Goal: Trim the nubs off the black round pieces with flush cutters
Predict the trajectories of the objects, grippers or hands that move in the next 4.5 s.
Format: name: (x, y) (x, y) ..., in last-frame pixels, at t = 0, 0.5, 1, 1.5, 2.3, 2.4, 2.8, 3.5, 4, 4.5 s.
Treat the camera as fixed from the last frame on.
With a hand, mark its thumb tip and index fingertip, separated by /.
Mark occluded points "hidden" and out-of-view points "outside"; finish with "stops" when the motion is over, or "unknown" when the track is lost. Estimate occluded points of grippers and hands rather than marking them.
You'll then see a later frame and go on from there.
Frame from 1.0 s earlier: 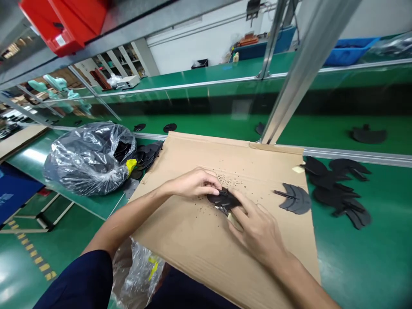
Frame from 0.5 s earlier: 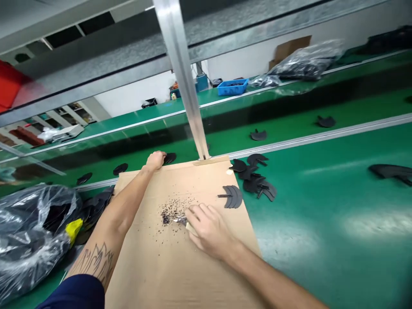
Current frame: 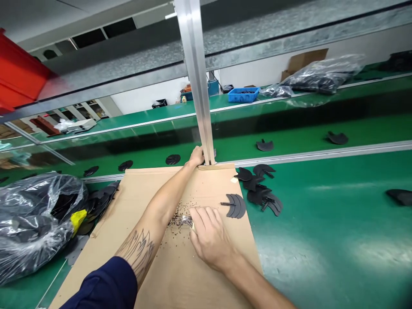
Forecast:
flush cutters with cream handles: (190, 223) (205, 213) (194, 214) (195, 213) (196, 216) (197, 215) (192, 223) (186, 230) (188, 235) (183, 243)
black curved piece with stem: (180, 171) (176, 180) (171, 222) (172, 221) (171, 225) (173, 224) (165, 234) (162, 235) (159, 230) (156, 242)
black oval plastic disc: hidden hidden hidden (78, 232) (134, 198) (145, 190) (168, 223) (168, 228) (163, 229) (162, 241)
left hand: (210, 149)/(208, 147) (176, 180)/(171, 176) (119, 216)/(124, 213) (69, 242)/(74, 231) (125, 194)/(133, 192) (131, 185)/(144, 186) (165, 218)/(168, 215) (168, 224)/(174, 212) (168, 230)/(174, 220) (172, 245)/(173, 230)
right hand: (192, 224)/(186, 210) (193, 211)/(194, 199) (179, 213)/(186, 210) (179, 213)/(186, 210) (182, 215)/(187, 215) (184, 214)/(189, 214) (178, 223)/(182, 220) (174, 227)/(178, 223) (180, 230)/(175, 230) (181, 236)/(171, 236)

